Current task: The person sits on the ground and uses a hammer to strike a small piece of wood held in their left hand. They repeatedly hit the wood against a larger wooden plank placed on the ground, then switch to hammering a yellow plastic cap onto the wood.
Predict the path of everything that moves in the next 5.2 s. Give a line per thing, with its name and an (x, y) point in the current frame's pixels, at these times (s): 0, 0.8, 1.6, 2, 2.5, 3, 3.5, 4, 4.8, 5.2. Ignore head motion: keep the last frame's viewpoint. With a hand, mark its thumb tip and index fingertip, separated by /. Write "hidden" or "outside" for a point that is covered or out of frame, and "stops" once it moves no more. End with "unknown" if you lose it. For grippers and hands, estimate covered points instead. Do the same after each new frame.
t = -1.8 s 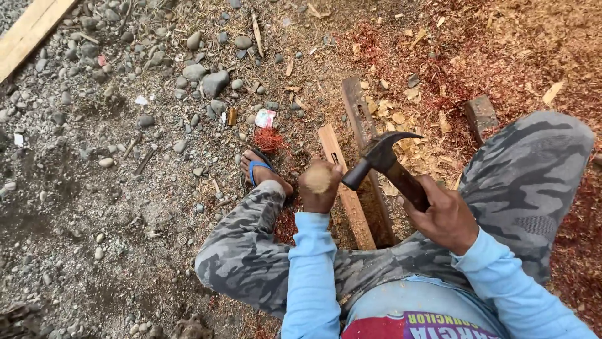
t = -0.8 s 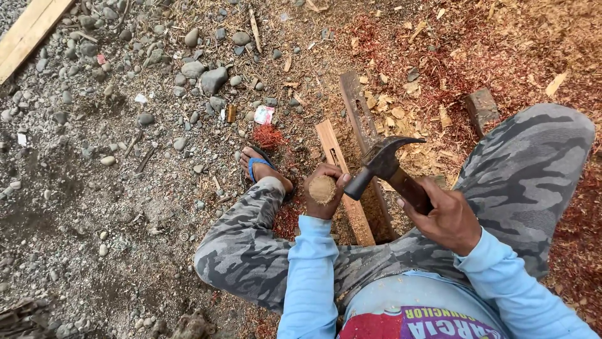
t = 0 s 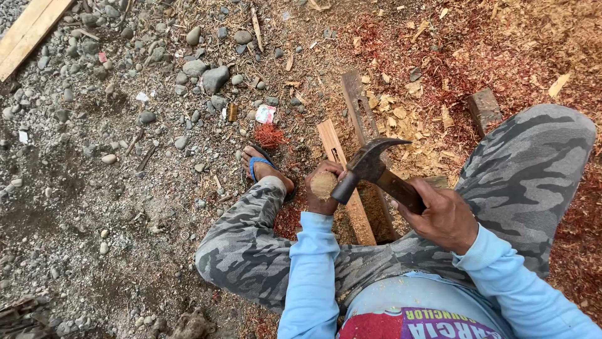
claw hammer: (388, 181) (350, 194) (359, 200) (353, 186) (362, 190) (373, 159) (398, 162) (395, 168) (390, 175) (388, 175)
wooden-handled chisel: (324, 186) hidden (331, 168) (328, 157) (323, 141) (318, 124) (313, 165) (313, 176) stops
left hand: (347, 175)/(342, 174) (349, 169)/(343, 162) (354, 167)/(347, 165) (342, 168)/(346, 167) (359, 171)/(353, 168) (338, 124)/(332, 124) (331, 155)/(327, 155) (337, 164)/(330, 164) stops
right hand: (398, 206)/(402, 186) (387, 206)/(378, 178) (388, 214)/(378, 180) (395, 211)/(382, 177) (390, 212)/(381, 180) (392, 192)/(395, 173) (398, 194)/(407, 185) (391, 202)/(403, 189) (393, 210)/(388, 201) (388, 211)/(395, 199)

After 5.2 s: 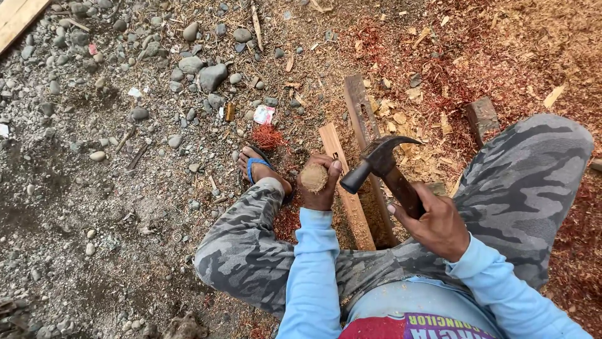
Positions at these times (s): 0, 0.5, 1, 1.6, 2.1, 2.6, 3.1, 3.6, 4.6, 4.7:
claw hammer: (392, 177) (378, 176) (339, 187) (351, 182) (363, 182) (372, 189) (365, 180) (365, 173) (392, 171) (395, 175)
wooden-handled chisel: (315, 177) (314, 176) hidden hidden hidden (333, 166) (335, 164) (342, 180) (357, 216) (355, 212)
left hand: (338, 162)/(333, 166) (329, 164)/(332, 165) (338, 163)/(331, 161) (352, 155)/(345, 153) (353, 163)/(350, 159) (344, 159)/(344, 155) (356, 161)/(352, 157) (358, 161)/(348, 155) (375, 210)/(367, 204) (367, 206)/(363, 198)
right hand: (392, 212)/(399, 201) (386, 205)/(395, 183) (385, 199)/(372, 174) (386, 200)/(374, 168) (392, 197)/(389, 172) (390, 199)/(391, 176) (396, 199)/(390, 172) (397, 200)/(398, 180) (393, 200)/(398, 180) (395, 201)/(402, 183)

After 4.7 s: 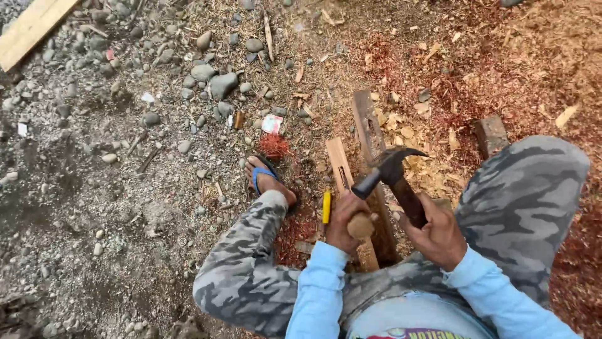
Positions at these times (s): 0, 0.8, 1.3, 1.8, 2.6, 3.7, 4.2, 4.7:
claw hammer: (401, 189) (420, 197) (428, 184) (425, 175) (436, 175) (448, 201) (442, 203) (439, 203)
wooden-handled chisel: (359, 223) (289, 181) (345, 226) (343, 229) (343, 229) (343, 229) hidden hidden
yellow-handled chisel: (326, 208) (326, 208) (326, 203) (325, 199) (317, 180) (323, 176) (327, 175) (335, 175)
left hand: (372, 219)/(367, 210) (310, 178)/(296, 172) (343, 199)/(333, 199) (252, 152)/(247, 155) (341, 178)/(302, 159) (340, 170)/(335, 175) (346, 167)/(339, 178) (354, 169)/(347, 180)
right hand: (400, 216)/(408, 197) (400, 224)/(409, 208) (407, 211)/(414, 198) (407, 201)/(412, 188) (411, 199)/(415, 188) (419, 219)/(423, 208) (415, 223)/(421, 211) (413, 223)/(418, 211)

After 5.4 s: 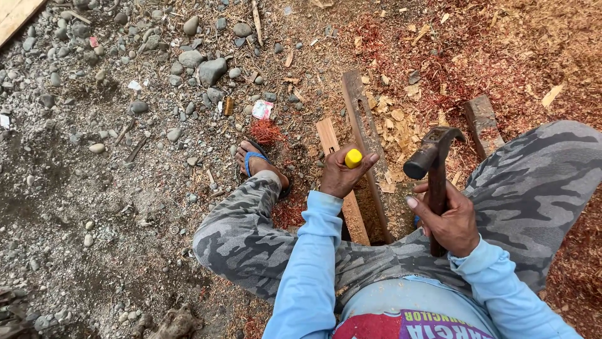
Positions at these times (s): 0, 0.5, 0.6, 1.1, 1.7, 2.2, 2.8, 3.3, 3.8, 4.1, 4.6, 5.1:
claw hammer: (436, 181) (435, 180) (435, 180) (435, 179) (431, 168) (401, 180) (397, 174) (380, 182) (383, 179) (414, 188) (409, 194) (380, 194)
yellow-handled chisel: (353, 159) (355, 158) (355, 158) (357, 158) (359, 161) (361, 166) (364, 172) (351, 177) stops
left hand: (376, 158)/(364, 164) (378, 159)/(367, 162) (378, 159)/(367, 161) (380, 159)/(368, 164) (378, 163)/(367, 163) (383, 175)/(385, 171) (384, 172)/(384, 162) (366, 165)/(369, 157) (374, 177)/(373, 170) (362, 167)/(367, 165) (348, 162)/(361, 164) (367, 179)/(366, 173)
right hand: (411, 203)/(416, 190) (410, 202)/(415, 190) (410, 202)/(414, 189) (410, 201)/(414, 189) (414, 198)/(418, 178) (423, 210)/(419, 175) (416, 203)/(412, 171) (404, 208)/(398, 176) (402, 208)/(400, 183) (406, 209)/(415, 178) (403, 212)/(417, 180) (398, 219)/(398, 189)

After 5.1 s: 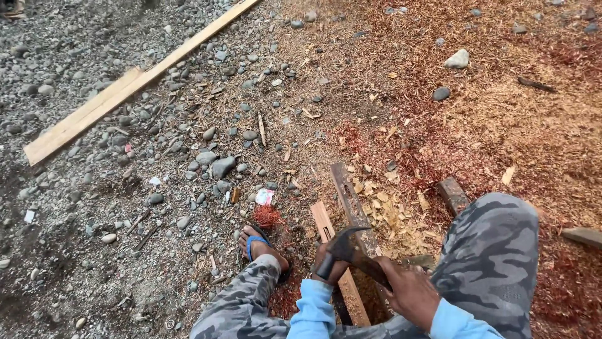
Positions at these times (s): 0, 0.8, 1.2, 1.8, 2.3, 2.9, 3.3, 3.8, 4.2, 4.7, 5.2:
claw hammer: (365, 264) (390, 244) (394, 241) (394, 244) (390, 246) (383, 239) (387, 235) (370, 217) (360, 235) (357, 238) (376, 238)
yellow-handled chisel: (336, 247) (332, 241) (328, 253) (285, 212) (298, 215) (316, 217) (335, 216) hidden hidden hidden (298, 188)
left hand: (353, 251)/(353, 245) (351, 232)/(346, 243) (345, 247)/(339, 254) (302, 201)/(293, 204) (315, 204)/(310, 215) (337, 215)/(326, 220) (354, 219)/(341, 220) (348, 215)/(342, 212) (347, 220)/(348, 202) (347, 223)/(345, 218) (311, 179)/(308, 186)
right hand: (385, 288)/(381, 258) (379, 265)/(387, 255) (383, 266)/(391, 252) (382, 270)/(389, 256) (380, 273)/(389, 260) (376, 268)/(382, 247) (373, 259)/(384, 233) (366, 241)/(376, 222) (369, 255)/(368, 227) (369, 260)/(369, 241) (378, 268)/(375, 260)

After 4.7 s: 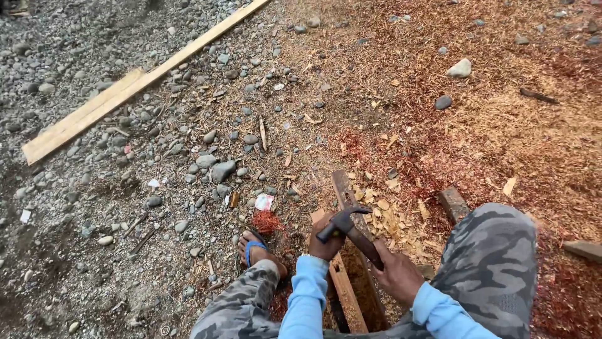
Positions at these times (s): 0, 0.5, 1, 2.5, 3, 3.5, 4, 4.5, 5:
claw hammer: (361, 243) (381, 244) (402, 244) (398, 252) (392, 193) (339, 178) (334, 176) (341, 200) (367, 188)
yellow-handled chisel: hidden (301, 191) (304, 184) (308, 205) (327, 195) (317, 196) (311, 201) (329, 236) (297, 229)
left hand: (351, 228)/(350, 223) (315, 182)/(312, 189) (307, 172)/(312, 182) (323, 197)/(317, 202) (341, 190)/(334, 195) (328, 191)/(323, 181) (324, 196)/(321, 196) (346, 228)/(345, 229) (312, 215)/(305, 227)
right hand: (373, 266)/(374, 246) (383, 274)/(379, 266) (392, 268)/(398, 260) (386, 279)/(392, 257) (388, 221)/(397, 186) (364, 185)/(349, 174) (358, 178)/(337, 164) (367, 222)/(347, 199) (379, 216)/(370, 179)

